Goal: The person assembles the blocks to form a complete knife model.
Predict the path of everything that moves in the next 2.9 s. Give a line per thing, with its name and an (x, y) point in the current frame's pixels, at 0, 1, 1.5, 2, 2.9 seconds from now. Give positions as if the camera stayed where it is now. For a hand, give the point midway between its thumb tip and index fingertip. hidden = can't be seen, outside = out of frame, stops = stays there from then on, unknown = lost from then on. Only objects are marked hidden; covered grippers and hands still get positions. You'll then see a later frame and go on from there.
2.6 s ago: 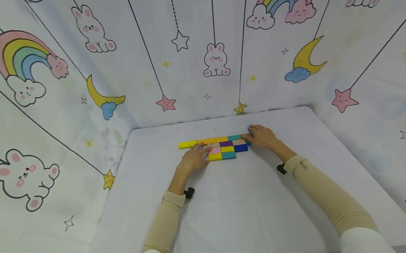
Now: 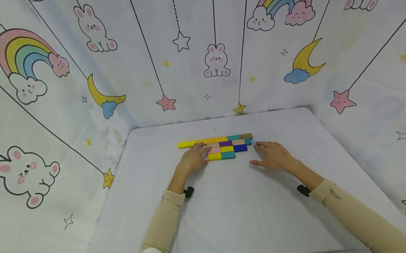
small light blue block: (254, 143) (250, 150) (248, 154) (241, 154) (236, 153)

